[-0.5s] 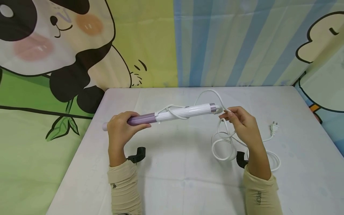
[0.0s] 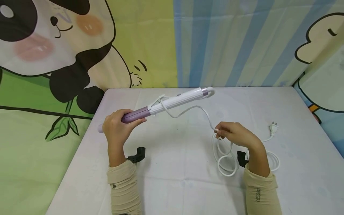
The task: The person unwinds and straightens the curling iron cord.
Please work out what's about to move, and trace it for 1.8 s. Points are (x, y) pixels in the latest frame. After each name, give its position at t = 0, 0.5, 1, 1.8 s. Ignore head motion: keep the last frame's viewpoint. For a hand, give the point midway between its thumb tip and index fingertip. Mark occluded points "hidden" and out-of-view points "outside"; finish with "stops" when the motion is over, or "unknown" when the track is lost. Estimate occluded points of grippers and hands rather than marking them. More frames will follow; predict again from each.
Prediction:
white and purple curling iron: (159, 108) (159, 112) (165, 120) (119, 98)
white power cord with plug: (223, 146) (221, 153) (236, 135) (218, 133)
left hand: (136, 117) (140, 118) (144, 123) (106, 115)
right hand: (216, 133) (214, 136) (239, 108) (238, 108)

